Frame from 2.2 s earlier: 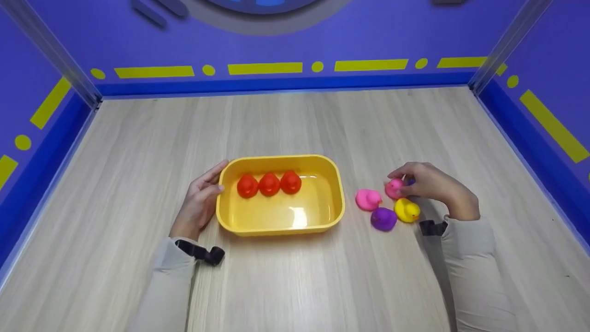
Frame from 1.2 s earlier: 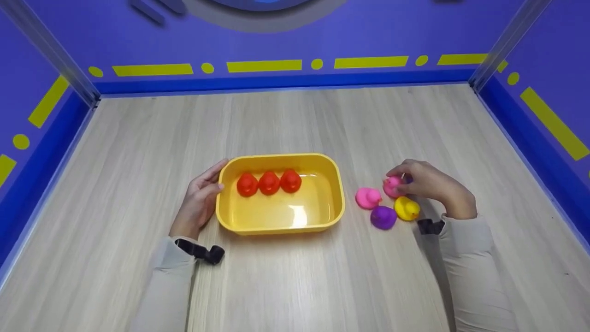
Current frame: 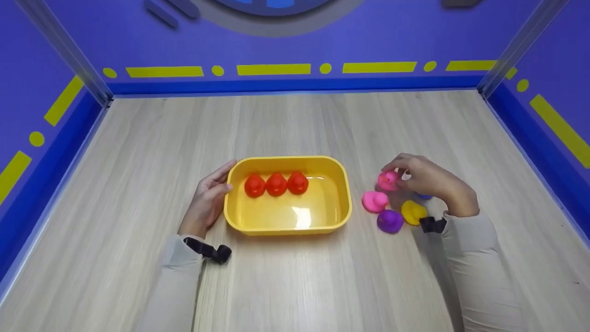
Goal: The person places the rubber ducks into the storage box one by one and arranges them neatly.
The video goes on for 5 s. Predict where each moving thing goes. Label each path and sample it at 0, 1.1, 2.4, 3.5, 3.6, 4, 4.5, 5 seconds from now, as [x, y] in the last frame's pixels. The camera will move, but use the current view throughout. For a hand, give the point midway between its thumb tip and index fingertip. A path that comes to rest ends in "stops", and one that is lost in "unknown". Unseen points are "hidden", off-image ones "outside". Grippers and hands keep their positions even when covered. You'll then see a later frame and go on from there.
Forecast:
pink rubber duck: [388, 181] [371, 172] [353, 165] [335, 171] [333, 172] [329, 178] [324, 181] [318, 182]
right hand: [392, 184] [375, 179] [359, 172] [339, 178] [337, 178] [333, 183] [327, 184] [321, 185]

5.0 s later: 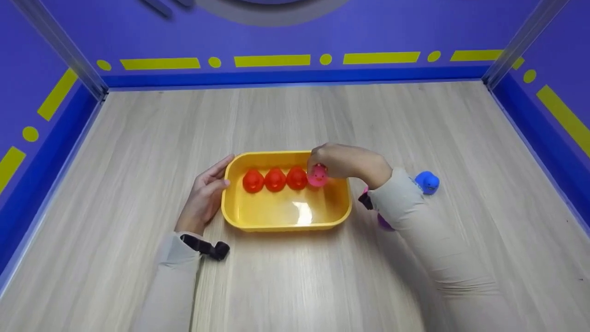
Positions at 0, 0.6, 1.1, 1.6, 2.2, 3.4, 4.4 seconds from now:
right hand: [321, 180] [322, 185] [320, 182] [321, 179] [341, 174] [373, 191] [376, 196]

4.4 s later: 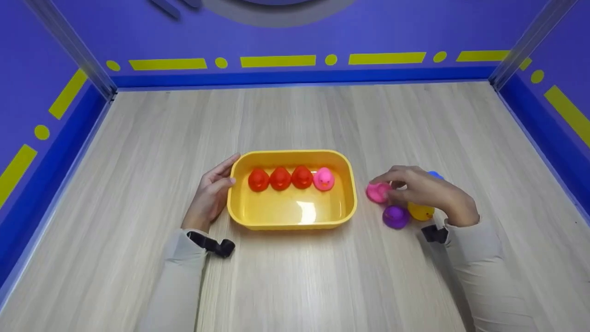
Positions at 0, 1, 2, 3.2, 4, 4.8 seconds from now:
pink rubber duck: [379, 192] [379, 186] [372, 177] [339, 166] [299, 181] [275, 193]
right hand: [381, 195] [387, 194] [377, 183] [343, 174] [304, 186] [280, 197]

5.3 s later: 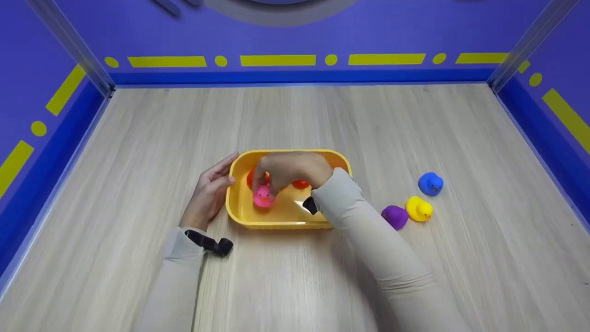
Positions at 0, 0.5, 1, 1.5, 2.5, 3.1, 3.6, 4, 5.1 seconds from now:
right hand: [267, 200] [267, 202] [263, 203] [261, 201] [282, 184] [307, 175] [330, 177] [347, 178] [377, 197]

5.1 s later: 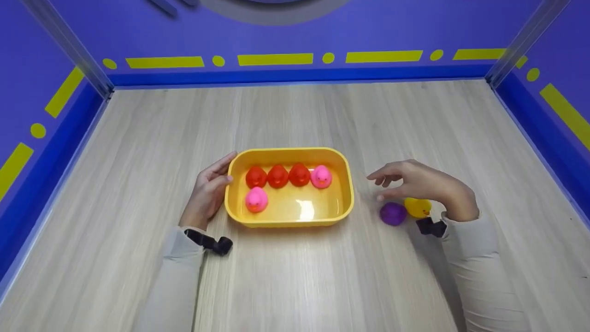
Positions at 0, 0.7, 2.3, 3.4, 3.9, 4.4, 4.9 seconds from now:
purple rubber duck: [393, 214] [393, 214] [386, 205] [385, 193] [380, 186] [373, 179] [362, 173]
right hand: [376, 193] [387, 208] [391, 206] [388, 196] [384, 189] [378, 183] [370, 177]

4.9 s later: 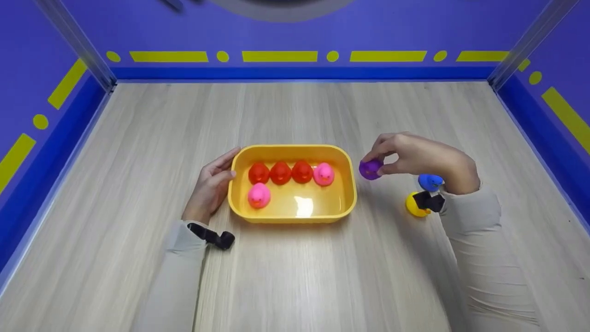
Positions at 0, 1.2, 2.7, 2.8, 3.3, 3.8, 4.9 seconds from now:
purple rubber duck: [371, 169] [338, 167] [299, 179] [297, 180] [289, 185] [282, 192] [279, 197]
right hand: [373, 175] [341, 174] [303, 183] [301, 184] [292, 188] [285, 195] [281, 199]

